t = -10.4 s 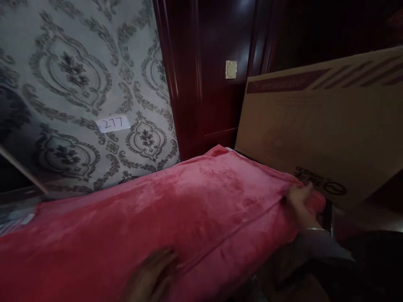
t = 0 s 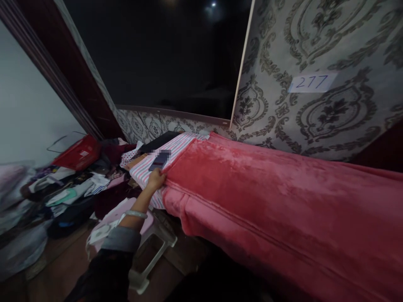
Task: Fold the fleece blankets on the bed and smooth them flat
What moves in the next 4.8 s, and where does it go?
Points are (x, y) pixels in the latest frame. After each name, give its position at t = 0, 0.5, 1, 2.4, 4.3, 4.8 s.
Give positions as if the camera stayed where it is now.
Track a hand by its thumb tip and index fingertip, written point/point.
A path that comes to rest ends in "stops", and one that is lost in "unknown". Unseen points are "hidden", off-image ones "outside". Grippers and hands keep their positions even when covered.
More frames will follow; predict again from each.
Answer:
pink fleece blanket: (302, 206) (306, 208) (314, 205) (303, 195) hidden (341, 214)
left hand: (164, 174)/(162, 174) (161, 175)/(161, 175) (165, 173)/(161, 178) (203, 165)/(202, 156) unknown

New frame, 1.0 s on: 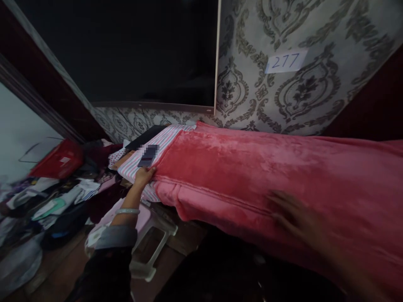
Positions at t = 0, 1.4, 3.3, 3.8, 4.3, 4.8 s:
pink fleece blanket: (290, 176) (282, 169) hidden (316, 181) (325, 184) (330, 185)
left hand: (154, 168)/(152, 173) (192, 155)/(190, 146) unknown
right hand: (273, 213)/(265, 197) (244, 186)/(241, 171) (242, 182)/(243, 165) (259, 169)/(251, 159) (252, 170)/(253, 154) (262, 177)/(262, 160)

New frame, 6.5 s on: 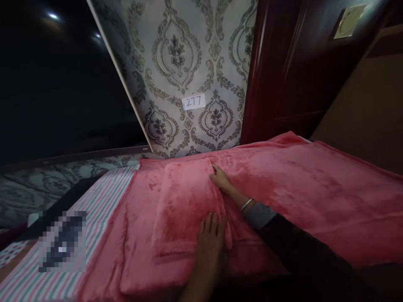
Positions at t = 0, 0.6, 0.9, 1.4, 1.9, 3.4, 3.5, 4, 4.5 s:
pink fleece blanket: (258, 191) (257, 191) (253, 189) (249, 183) (248, 183) (258, 191) (260, 192) (266, 195) (269, 197)
left hand: (218, 244)/(224, 218) (200, 217)/(207, 196) (174, 174)/(176, 169) (185, 175)/(180, 168) (185, 174)/(182, 167) unknown
right hand: (211, 176)/(208, 165) (206, 181)/(205, 167) (193, 172)/(193, 162) (194, 176)/(198, 167) (209, 162)/(208, 157) (218, 193)/(214, 183) (220, 195)/(217, 183) (228, 209)/(221, 192) (245, 226)/(235, 210)

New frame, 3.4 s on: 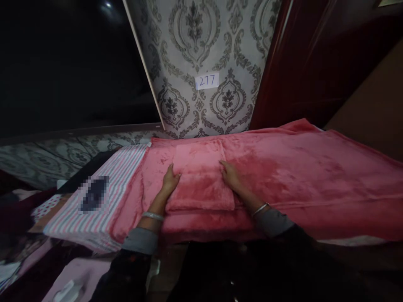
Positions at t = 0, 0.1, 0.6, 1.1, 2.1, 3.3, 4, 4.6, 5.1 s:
right hand: (223, 170)/(219, 161) (224, 171)/(222, 161) (231, 183)/(225, 168) (245, 196)/(238, 183) (234, 204)/(227, 192) (237, 199)/(230, 202) (241, 201)/(233, 202) (217, 191)/(217, 178) (218, 194)/(219, 179)

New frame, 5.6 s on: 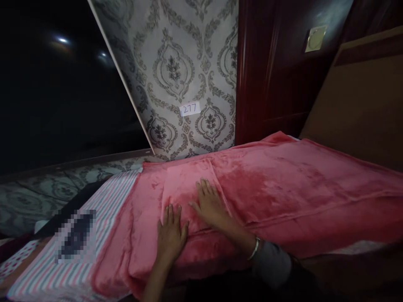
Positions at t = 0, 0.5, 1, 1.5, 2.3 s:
left hand: (183, 221)/(179, 206) (179, 211)/(180, 204) (183, 191)/(177, 183) (185, 172)/(181, 168) (169, 179)/(164, 178)
right hand: (194, 202)/(200, 184) (202, 199)/(207, 186) (205, 192)/(208, 180) (199, 170)/(201, 163) (208, 187)/(206, 178)

